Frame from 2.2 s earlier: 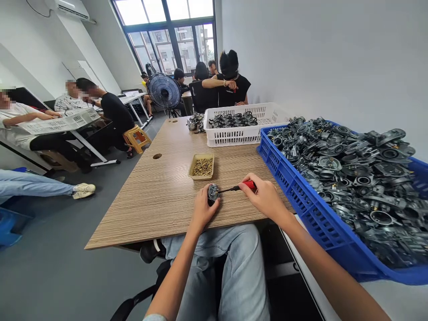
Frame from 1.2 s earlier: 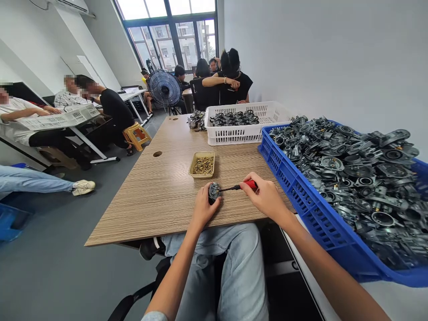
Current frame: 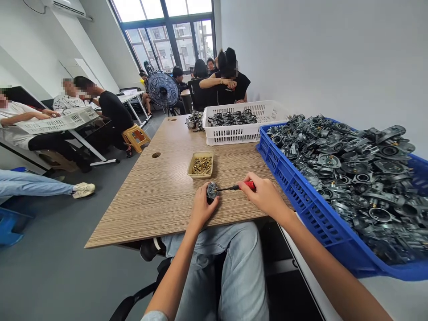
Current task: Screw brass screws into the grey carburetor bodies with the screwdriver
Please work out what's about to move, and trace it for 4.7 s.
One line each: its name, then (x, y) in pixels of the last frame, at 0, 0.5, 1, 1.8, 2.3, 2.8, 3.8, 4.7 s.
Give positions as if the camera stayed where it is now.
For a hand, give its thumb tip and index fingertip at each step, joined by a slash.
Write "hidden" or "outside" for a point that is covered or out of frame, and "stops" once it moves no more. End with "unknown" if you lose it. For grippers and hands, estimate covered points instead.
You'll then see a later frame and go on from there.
red-handled screwdriver: (237, 187) (237, 186) (237, 188) (241, 181) (240, 181) (239, 184) (242, 177) (242, 177)
grey carburetor body: (212, 191) (211, 191) (212, 191) (215, 192) (216, 193) (218, 194) (218, 195) outside
left hand: (217, 196)/(212, 183) (217, 196)/(212, 183) (216, 196)/(212, 183) (217, 198)/(213, 183) (222, 200)/(214, 184) (218, 197)/(213, 185) (200, 186)/(205, 183) (209, 191)/(212, 188)
right hand: (239, 183)/(244, 188) (240, 184)/(243, 186) (241, 192)/(242, 188) (246, 183)/(248, 182) (243, 183)/(246, 181) (241, 186)/(242, 183) (208, 208)/(213, 186) outside

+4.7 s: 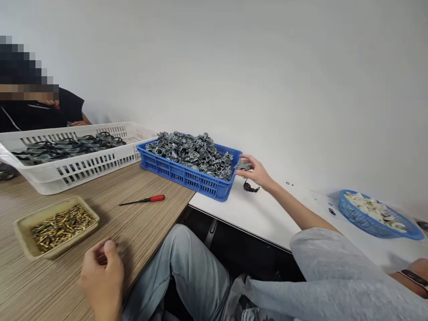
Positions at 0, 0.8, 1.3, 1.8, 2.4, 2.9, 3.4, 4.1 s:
grey carburetor body: (243, 165) (329, 216) hidden hidden hidden hidden hidden hidden
grey carburetor body: hidden hidden hidden hidden hidden hidden (174, 186) (126, 236)
right hand: (236, 172)/(240, 158) (324, 214)/(334, 214) (234, 169)/(236, 164) (207, 173)/(214, 177) (205, 174)/(209, 176) (208, 160)/(209, 162) (172, 176)/(170, 176) (137, 237)/(128, 228)

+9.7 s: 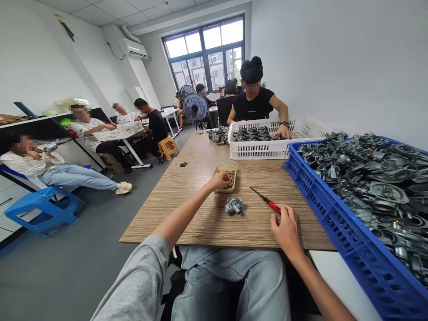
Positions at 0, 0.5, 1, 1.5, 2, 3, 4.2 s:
red-handled screwdriver: (267, 200) (267, 200) (267, 200) (267, 200) (267, 200) (270, 202) (267, 211)
brass screw: hidden hidden (229, 181) (235, 199) (240, 200) (242, 207) (243, 209)
left hand: (229, 183)/(229, 183) (228, 185)/(229, 184) (228, 184)/(229, 183) (232, 203)/(236, 202) (238, 205)/(235, 195) (240, 212)/(241, 200) (239, 212)/(241, 200)
right hand: (274, 214)/(274, 205) (274, 214)/(273, 205) (274, 214)/(273, 205) (274, 214)/(273, 205) (274, 213)/(275, 201) (278, 211)/(276, 209) (274, 215)/(273, 218)

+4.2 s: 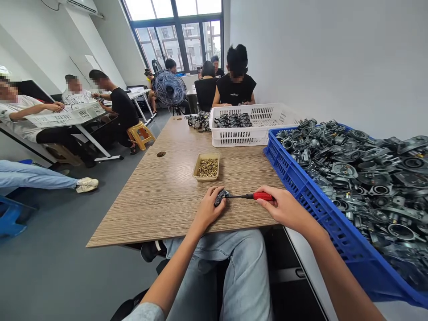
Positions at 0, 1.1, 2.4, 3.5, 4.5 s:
red-handled screwdriver: (251, 196) (243, 200) stops
right hand: (258, 199)/(257, 202) (251, 205)/(249, 202) (249, 201)/(252, 200) (250, 206)/(247, 200) (247, 207)/(245, 200)

